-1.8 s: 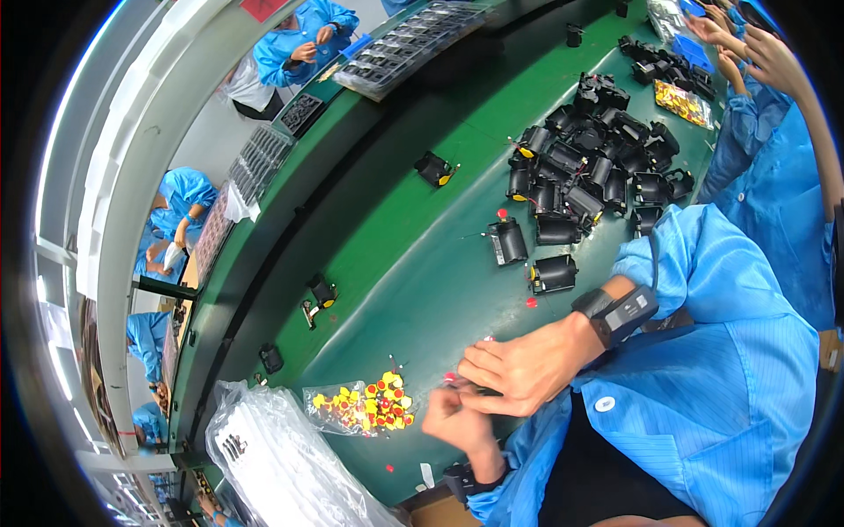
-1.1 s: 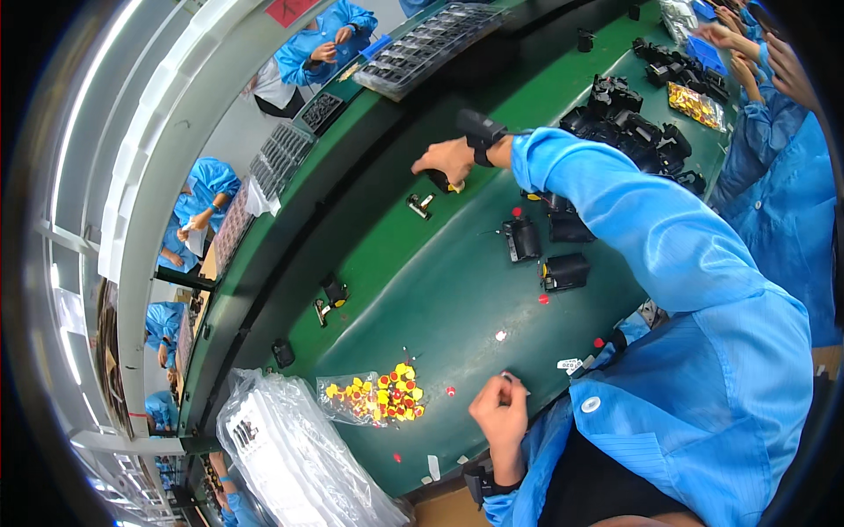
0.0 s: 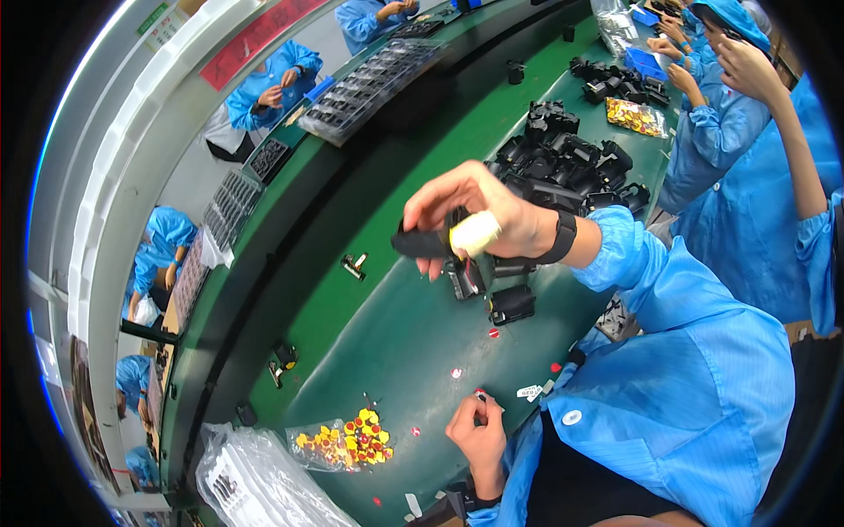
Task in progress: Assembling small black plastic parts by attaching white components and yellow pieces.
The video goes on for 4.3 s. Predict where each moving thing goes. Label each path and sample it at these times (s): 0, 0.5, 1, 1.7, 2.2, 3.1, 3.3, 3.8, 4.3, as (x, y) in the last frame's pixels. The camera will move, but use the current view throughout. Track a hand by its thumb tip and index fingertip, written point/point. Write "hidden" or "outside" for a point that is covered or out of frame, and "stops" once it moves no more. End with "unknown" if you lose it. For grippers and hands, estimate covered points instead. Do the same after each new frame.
black plastic housing: (429, 242) (359, 225) (344, 262) stops
black plastic housing: (512, 304) (512, 304) (512, 304) (512, 304) (529, 313) hidden hidden (439, 163) (440, 177)
small T-shaped circuit piece: hidden hidden hidden hidden hidden hidden hidden (232, 476) (279, 465)
left hand: (489, 396)/(485, 413) (493, 398)/(486, 413) (532, 384)/(515, 410) (606, 376)/(604, 373) (501, 381)/(494, 394) (463, 417)/(458, 410) (416, 478)/(413, 475) (229, 479)/(225, 483) (197, 473)/(187, 465)
right hand: (455, 245)/(413, 230) (381, 234)/(347, 222) (542, 235)/(497, 205) (619, 369)/(618, 369) (538, 302)/(524, 287) (526, 355)/(480, 346) (512, 284)/(461, 281) (453, 154)/(402, 142) (552, 361)/(527, 353)

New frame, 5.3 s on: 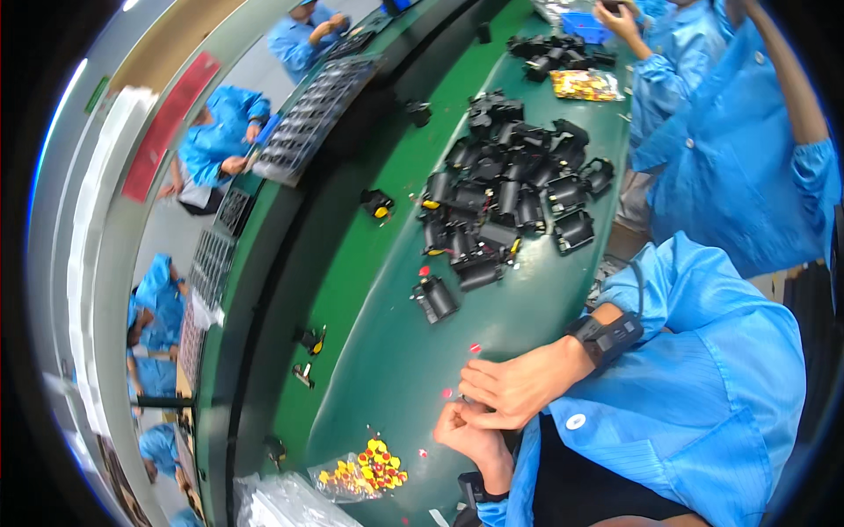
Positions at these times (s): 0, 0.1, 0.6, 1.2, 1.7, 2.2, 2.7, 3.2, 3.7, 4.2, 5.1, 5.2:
black plastic housing: (574, 232) (574, 232) (574, 232) (574, 232) (574, 232) (569, 229) (483, 364) (460, 370) stops
small T-shaped circuit piece: (464, 399) (436, 365) (349, 247) (337, 279) stops
yellow disc with wire: hidden hidden hidden hidden hidden hidden hidden hidden hidden (473, 399) (508, 316) (505, 317)
yellow disc with wire: hidden hidden hidden hidden hidden hidden hidden hidden (305, 397) (296, 419) (307, 398) (306, 401)
left hand: (468, 398)/(476, 414) (453, 404)/(459, 415) (492, 408)/(494, 415) (582, 372)/(577, 378) (533, 375)/(539, 379) (492, 375)/(491, 391) (466, 429)/(464, 429) (378, 447)/(370, 446) (388, 434)/(392, 436) (471, 408)/(471, 406) (310, 413)/(303, 412) (309, 415)/(301, 413)
right hand: (499, 405)/(473, 398) (480, 377)/(443, 376) (351, 254)/(327, 240) (594, 386)/(587, 365) (624, 289)/(621, 286) (582, 225)/(591, 218) (488, 344)/(473, 345) (483, 354)/(450, 356) (495, 369)/(476, 366) (492, 396)/(482, 392) (516, 319)/(514, 321) (514, 318)/(513, 321)

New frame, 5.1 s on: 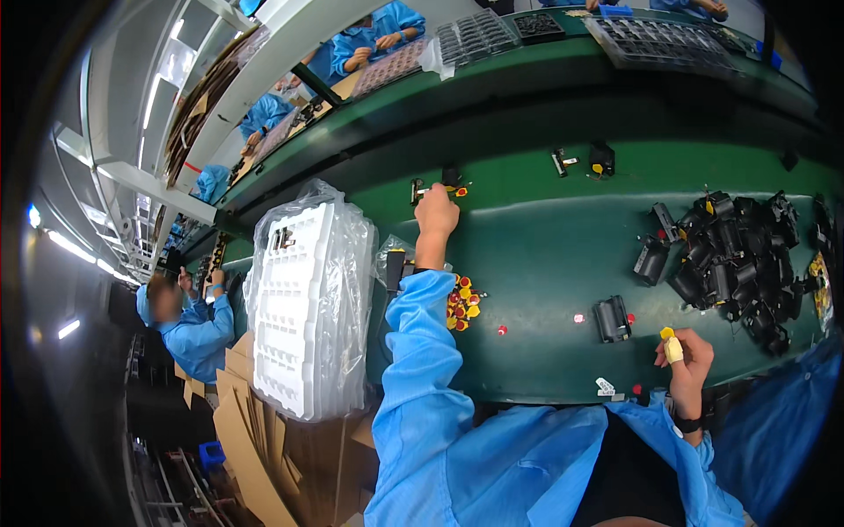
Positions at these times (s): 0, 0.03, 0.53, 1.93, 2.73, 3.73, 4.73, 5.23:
black plastic housing: (611, 319) (611, 319) (611, 319) (611, 319) (611, 319) (608, 330) (664, 354) (660, 146)
yellow disc with wire: (667, 333) (665, 332) (667, 331) (658, 372) (661, 370) (614, 346) (659, 200) (665, 153)
yellow disc with wire: (462, 192) (458, 193) (492, 210) (501, 279) stops
left hand: (445, 203)/(440, 196) (443, 203)/(437, 195) (476, 233)/(479, 217) (630, 369)/(629, 363) (606, 278)/(586, 270) (605, 360)/(604, 344) (629, 382)/(639, 370) (663, 162)/(657, 152)
right hand: (670, 342)/(665, 341) (670, 340)/(664, 340) (672, 336)/(667, 336) (663, 361)/(655, 378) (667, 376)/(658, 379) (622, 351)/(626, 348) (648, 380)/(657, 325) (662, 348)/(666, 324)

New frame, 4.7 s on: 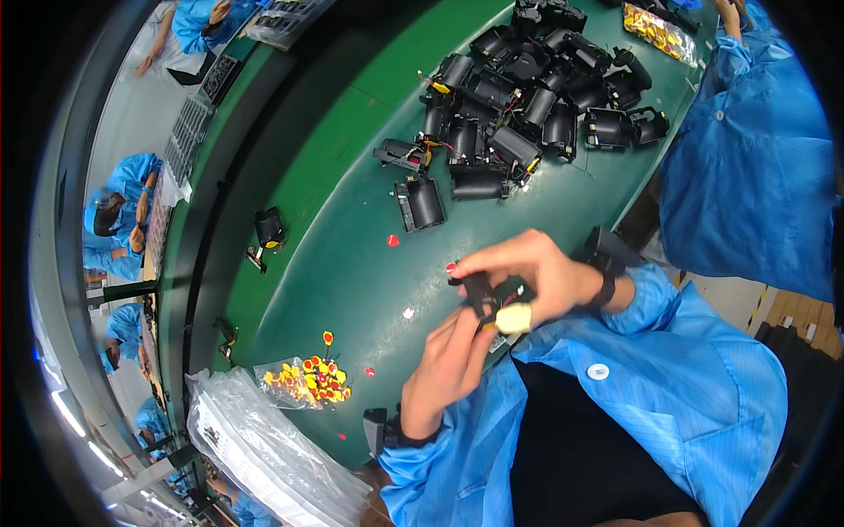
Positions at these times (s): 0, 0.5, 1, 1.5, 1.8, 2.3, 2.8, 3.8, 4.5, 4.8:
black plastic housing: (491, 294) (344, 88) (290, 185) stops
small T-shaped circuit piece: hidden hidden hidden hidden (172, 428) (424, 311) (456, 329) (295, 182) (280, 224) (280, 224)
yellow disc with wire: (371, 150) (352, 89) (300, 196) stops
left hand: (493, 333)/(490, 316) (367, 95)/(357, 91) (178, 364)/(180, 366) (216, 429)/(208, 431) (178, 428)/(176, 434) (439, 316)/(421, 319) (459, 316)/(444, 288) (452, 336)/(450, 328) (538, 340)/(538, 313) (570, 330)/(558, 290)
right hand: (503, 323)/(462, 269) (507, 261)/(490, 237) (530, 232)/(509, 223) (524, 233)/(508, 226) (512, 241)/(503, 237) (460, 341)/(410, 326) (479, 352)/(444, 308) (315, 193)/(292, 172) (542, 345)/(535, 318) (615, 275)/(617, 262)

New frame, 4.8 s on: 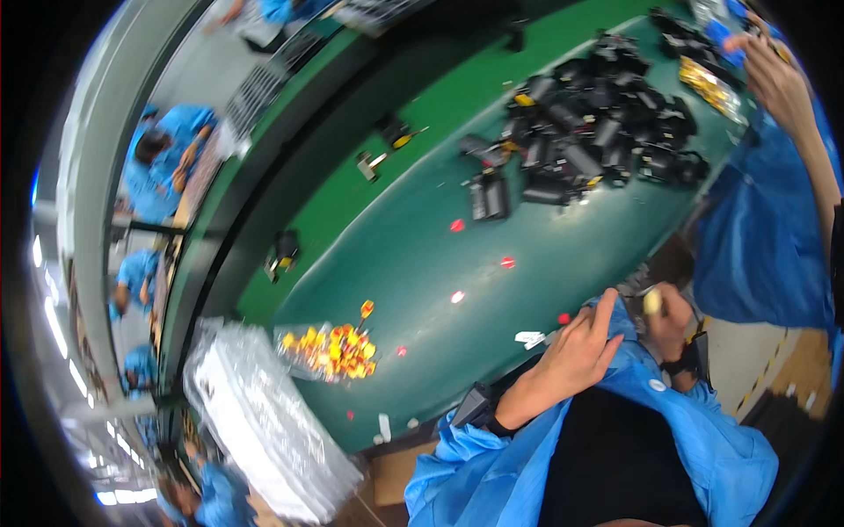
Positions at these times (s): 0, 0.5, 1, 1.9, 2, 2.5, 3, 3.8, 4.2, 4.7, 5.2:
black plastic housing: (489, 196) (489, 196) (489, 196) (489, 196) (489, 196) (489, 196) (445, 225) (458, 217) stops
black plastic housing: hidden hidden hidden hidden hidden hidden hidden (631, 157) (647, 224) (589, 230) (595, 230)
yellow disc with wire: (367, 308) (375, 295) (497, 309) (526, 313) (526, 313) (600, 274) (604, 262) (657, 241) (666, 240) (607, 261) (610, 261)
left hand: (610, 337)/(608, 294) (378, 296)/(362, 297) (497, 315)/(489, 305) (523, 325)/(530, 325) (521, 326)/(525, 328) (510, 260)/(480, 262) (420, 251)/(433, 224) (600, 188)/(620, 170) (636, 240)/(628, 233) (597, 275)/(593, 252) (601, 277)/(601, 257)
right hand: (650, 302)/(654, 289) (593, 351)/(584, 337) (518, 333)/(509, 309) (539, 307)/(538, 326) (544, 306)/(540, 326) (610, 274)/(607, 292) (616, 266)/(610, 282) (660, 253)/(653, 254) (672, 245)/(658, 246) (628, 268)/(625, 266) (620, 269)/(623, 264)

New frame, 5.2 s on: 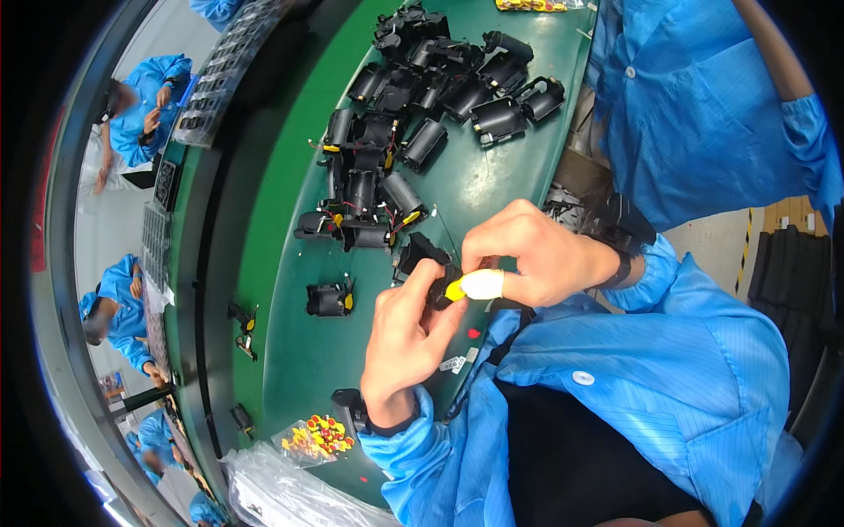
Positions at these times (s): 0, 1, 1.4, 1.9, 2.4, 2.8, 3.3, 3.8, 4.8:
black plastic housing: (429, 263) (449, 200) (455, 182) (448, 193) stops
yellow disc with wire: (455, 290) (470, 218) (474, 198) hidden hidden hidden hidden hidden hidden
yellow disc with wire: hidden hidden hidden hidden hidden (424, 371) (450, 349) (446, 359) (503, 277)
left hand: (463, 303)/(449, 286) (469, 209)/(463, 195) (330, 409)/(325, 407) (342, 414)/(333, 417) (347, 416)/(346, 409) (419, 381)/(427, 364) (447, 361)/(453, 349) (446, 370)/(448, 356) (416, 354)/(405, 367)
right hand: (469, 294)/(478, 278) (519, 182)/(500, 134) (503, 190)/(484, 174) (470, 282)/(446, 279) (419, 375)/(399, 368) (428, 368)/(443, 373) (454, 342)/(471, 356) (451, 351)/(461, 371) (514, 273)/(515, 290)

